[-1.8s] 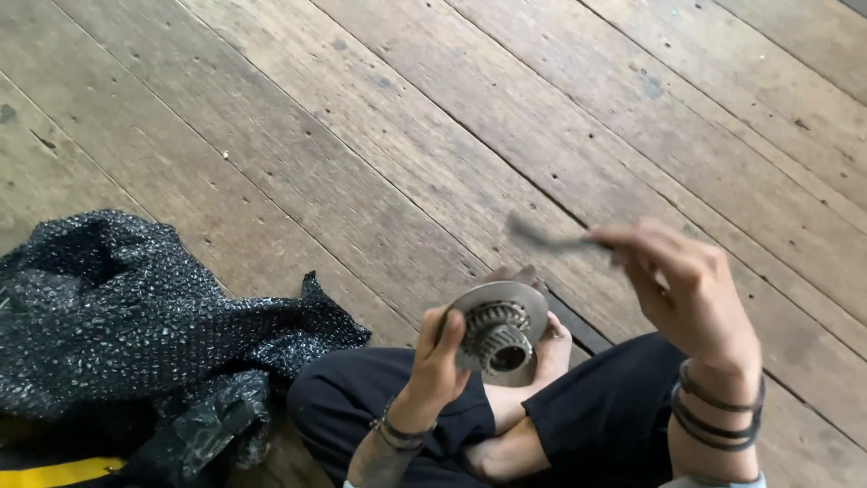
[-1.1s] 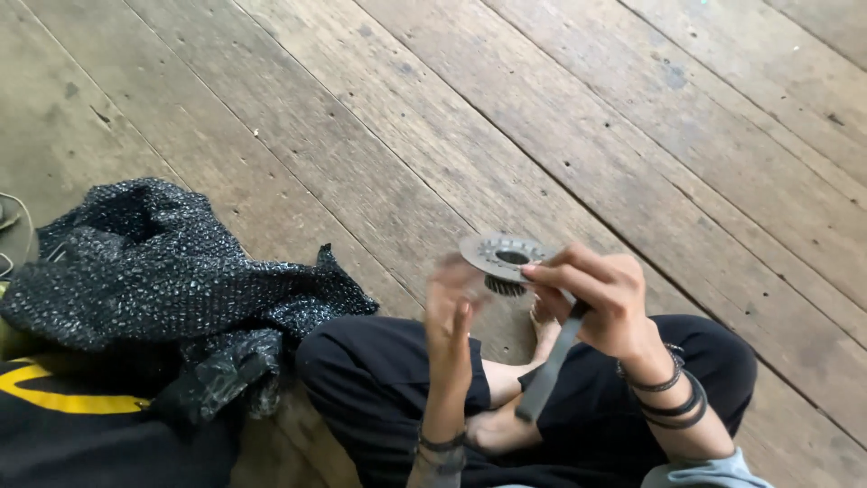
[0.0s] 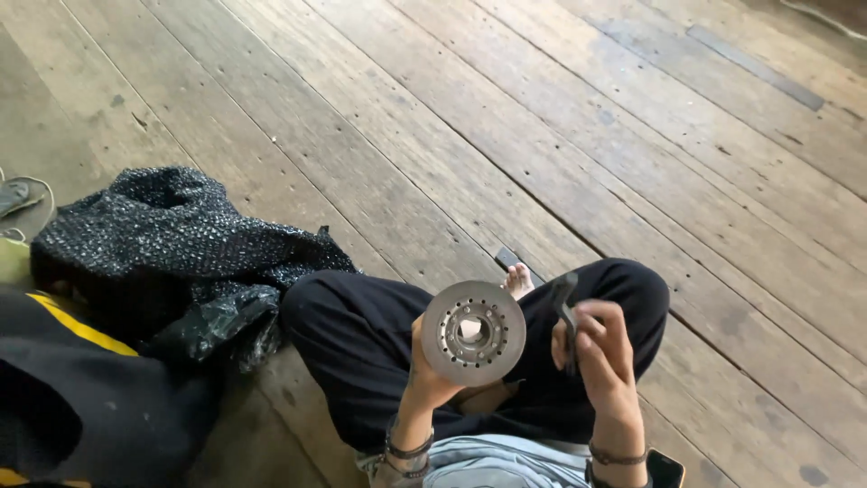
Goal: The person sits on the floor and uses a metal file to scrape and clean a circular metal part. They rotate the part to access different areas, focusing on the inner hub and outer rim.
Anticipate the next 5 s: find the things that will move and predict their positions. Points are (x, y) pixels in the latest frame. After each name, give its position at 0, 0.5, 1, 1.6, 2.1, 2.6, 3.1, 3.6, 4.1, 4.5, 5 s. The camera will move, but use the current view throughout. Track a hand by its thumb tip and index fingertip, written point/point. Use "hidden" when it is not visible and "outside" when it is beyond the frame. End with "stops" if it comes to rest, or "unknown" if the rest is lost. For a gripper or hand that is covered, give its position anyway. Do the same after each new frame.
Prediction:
round metal disc with gear hub: (473, 332) (469, 361) (464, 382) (475, 381) (473, 383) (499, 393) (483, 397) (487, 393) (487, 389) (485, 389) (488, 396)
long dark-handled file-like brush: (569, 332) (618, 422) (598, 412) (583, 405) (572, 394) (591, 395) (612, 397) (628, 413) (583, 430) (598, 425) (626, 395)
left hand: (488, 364)/(432, 312) (485, 394)/(430, 339) (474, 378)/(484, 352) (500, 392)/(477, 373) (492, 399)/(469, 373) (518, 419)/(497, 383) (507, 410)/(482, 378) (507, 426)/(477, 378) (519, 429)/(492, 382) (522, 431)/(498, 387) (526, 429)/(507, 390)
right hand: (581, 333)/(577, 311) (586, 417)/(581, 386) (613, 430)/(585, 416) (590, 413)/(565, 406) (592, 404)/(556, 398) (617, 404)/(585, 388) (637, 404)/(604, 391) (652, 416)/(621, 412) (601, 430)/(575, 430) (617, 426)/(589, 426) (641, 400)/(613, 399)

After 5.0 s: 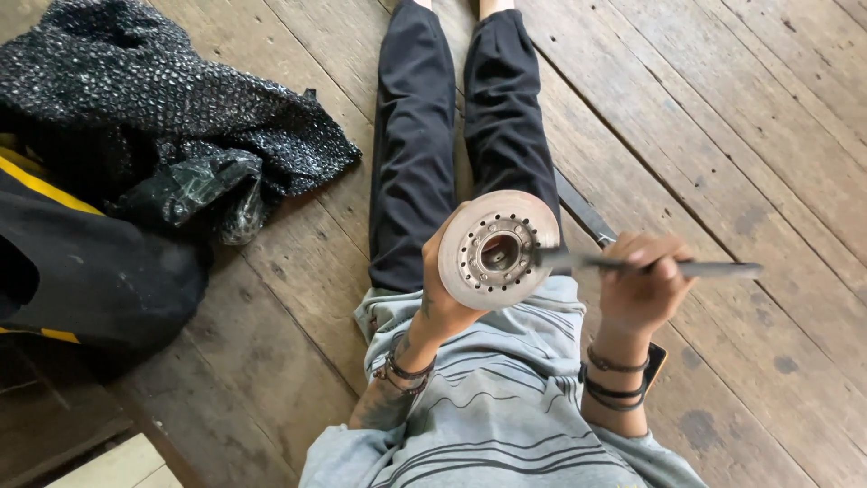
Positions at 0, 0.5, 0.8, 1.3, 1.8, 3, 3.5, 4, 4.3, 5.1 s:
round metal disc with gear hub: (499, 249) (522, 267) (515, 266) (498, 250) (504, 254) (502, 256) (468, 241) (459, 243) (460, 242) (478, 261)
long dark-handled file-like brush: (645, 266) (642, 242) (574, 270) (568, 283) (572, 287) (562, 279) (602, 288) (606, 289) (607, 291) (617, 274)
left hand: (539, 284)/(522, 244) (547, 281)/(533, 247) (557, 269)/(543, 232) (532, 259)/(509, 230) (523, 270)/(505, 234) (535, 279)/(508, 223) (491, 279)/(470, 240) (479, 274)/(451, 249) (489, 275)/(460, 253) (488, 284)/(474, 229)
right hand: (662, 269)/(629, 270) (672, 242)/(640, 239) (587, 272)/(546, 265) (577, 285)/(539, 277) (583, 292)/(544, 281) (575, 288)/(535, 276) (608, 294)/(570, 289) (621, 289)/(584, 286) (624, 292)/(585, 289) (643, 312)/(624, 284)

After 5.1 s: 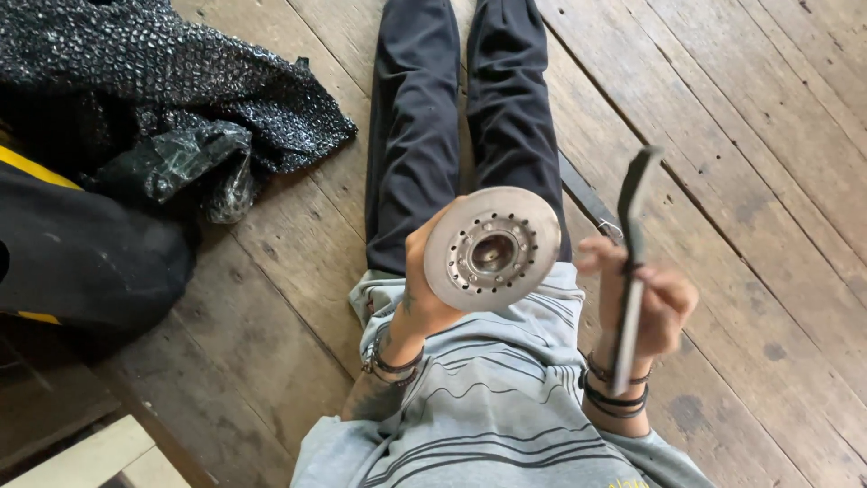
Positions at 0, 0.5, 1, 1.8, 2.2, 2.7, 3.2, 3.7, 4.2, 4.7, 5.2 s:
round metal disc with gear hub: (492, 249) (478, 233) (495, 257) (507, 258) (521, 263) (530, 262) stops
long dark-handled file-like brush: (633, 266) (541, 277) (596, 259) (568, 283) (578, 275) (580, 263) (577, 269) (590, 259) (582, 273) (584, 277) (577, 288)
left hand: (503, 275)/(489, 216) (499, 233)/(485, 198) (514, 254)/(503, 227) (531, 252)/(521, 226) (538, 265)/(533, 237) (548, 271)/(547, 230) (553, 265)/(551, 232) (557, 262)/(557, 234) (558, 268)/(558, 239) (549, 262)/(554, 238) (555, 269)/(553, 239)
right hand: (657, 305)/(640, 276) (547, 296)/(553, 263) (603, 264)/(602, 237) (560, 277)/(569, 264) (575, 270)/(585, 260) (570, 259)/(577, 253) (560, 258)/(566, 250) (573, 252)/(579, 247) (554, 262)/(561, 256) (556, 262)/(561, 255) (546, 269)/(553, 263)

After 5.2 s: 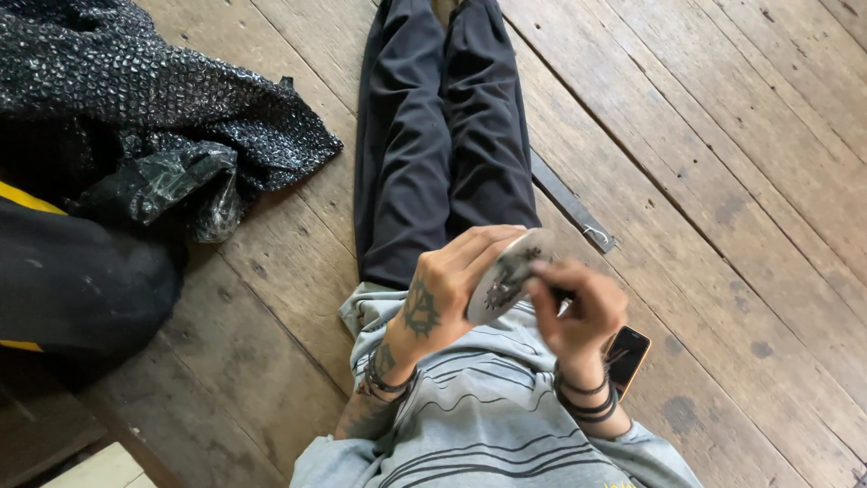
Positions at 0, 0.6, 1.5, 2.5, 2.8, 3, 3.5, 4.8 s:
round metal disc with gear hub: (511, 275) (508, 276) (467, 272) (548, 186) (538, 223) (596, 207) (585, 272) (599, 284)
long dark-handled file-like brush: (557, 294) (563, 282) (604, 250) (649, 116) (633, 184) (723, 232) (746, 294) (767, 302)
left hand: (531, 277)/(529, 248) (534, 283)/(526, 250) (497, 271)/(479, 246) (548, 154)/(556, 149) (479, 209)/(541, 184) (366, 281)/(307, 229) (521, 389)/(588, 246) (509, 434)/(632, 289)
right hand: (526, 277)/(533, 271) (532, 264)/(538, 259) (607, 257)/(606, 229) (588, 135)/(576, 114) (586, 192)/(612, 187) (681, 205)/(674, 194) (689, 259)/(654, 265) (700, 266)/(667, 286)

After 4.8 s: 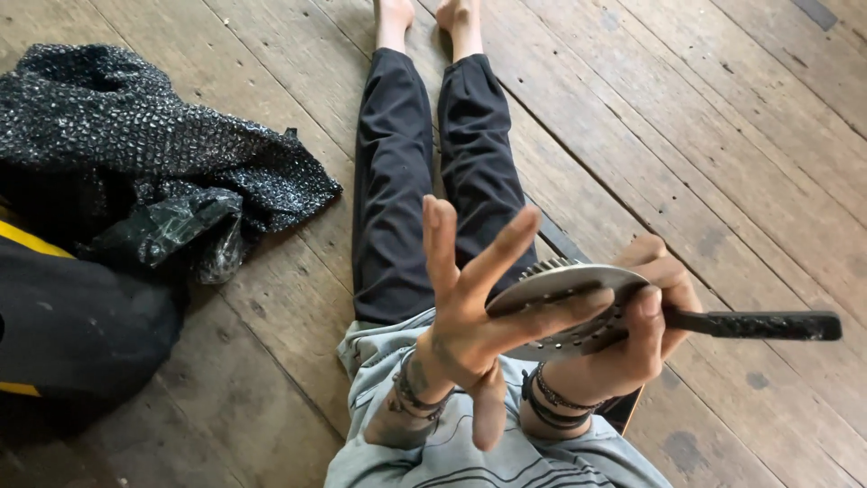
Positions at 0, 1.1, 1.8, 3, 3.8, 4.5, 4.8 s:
round metal disc with gear hub: (565, 310) (534, 310) (548, 296) (488, 286) (513, 277) (511, 269) (516, 274)
long dark-handled file-like brush: (711, 323) (671, 301) (687, 295) (589, 284) (612, 313) (600, 301) (600, 317)
left hand: (487, 454)/(594, 314) (505, 283)/(495, 276) (523, 299)/(545, 238) (468, 271)/(477, 263) (500, 286)/(491, 236) (509, 303)/(478, 234) (500, 295)/(481, 234)
right hand: (651, 292)/(628, 311) (606, 274)/(587, 294) (631, 266)/(609, 287) (500, 283)/(521, 254) (527, 300)/(554, 235) (523, 283)/(554, 221) (525, 295)/(552, 227)

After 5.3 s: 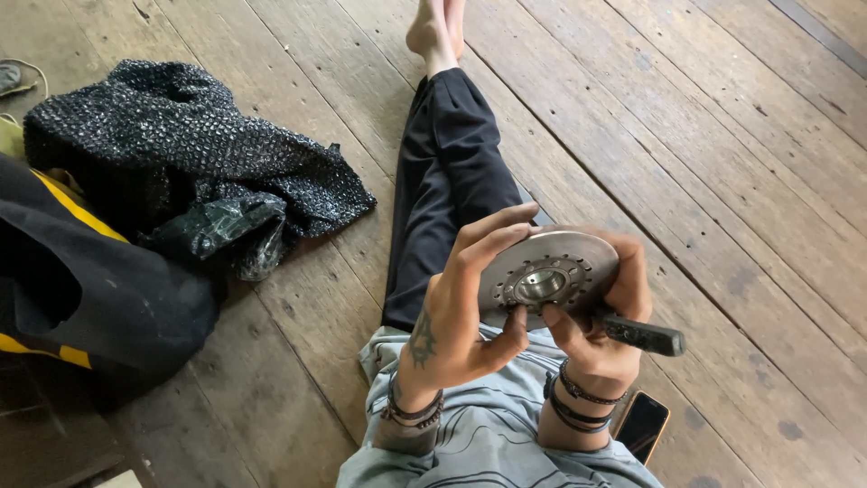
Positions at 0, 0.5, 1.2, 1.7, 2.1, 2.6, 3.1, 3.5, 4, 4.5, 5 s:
long dark-handled file-like brush: (618, 328) (618, 329) (617, 326) (617, 328) (618, 330) (621, 336) (608, 329) (613, 332) (621, 330) (636, 311) (635, 316)
left hand: (531, 303)/(520, 227) (528, 301)/(523, 225) (529, 303)/(524, 226) (530, 299)/(523, 225) (509, 288)/(517, 224) (506, 288)/(516, 227) (496, 276)/(508, 224) (505, 274)/(507, 229) (515, 278)/(507, 238) (512, 290)/(527, 245) (494, 287)/(528, 244)
right hand: (549, 310)/(581, 244) (543, 308)/(581, 241) (546, 310)/(582, 243) (546, 309)/(581, 243) (563, 305)/(586, 240) (571, 296)/(591, 245) (566, 282)/(579, 249) (565, 277)/(576, 260) (561, 277)/(571, 268) (561, 272)/(582, 273) (578, 272)/(582, 258)

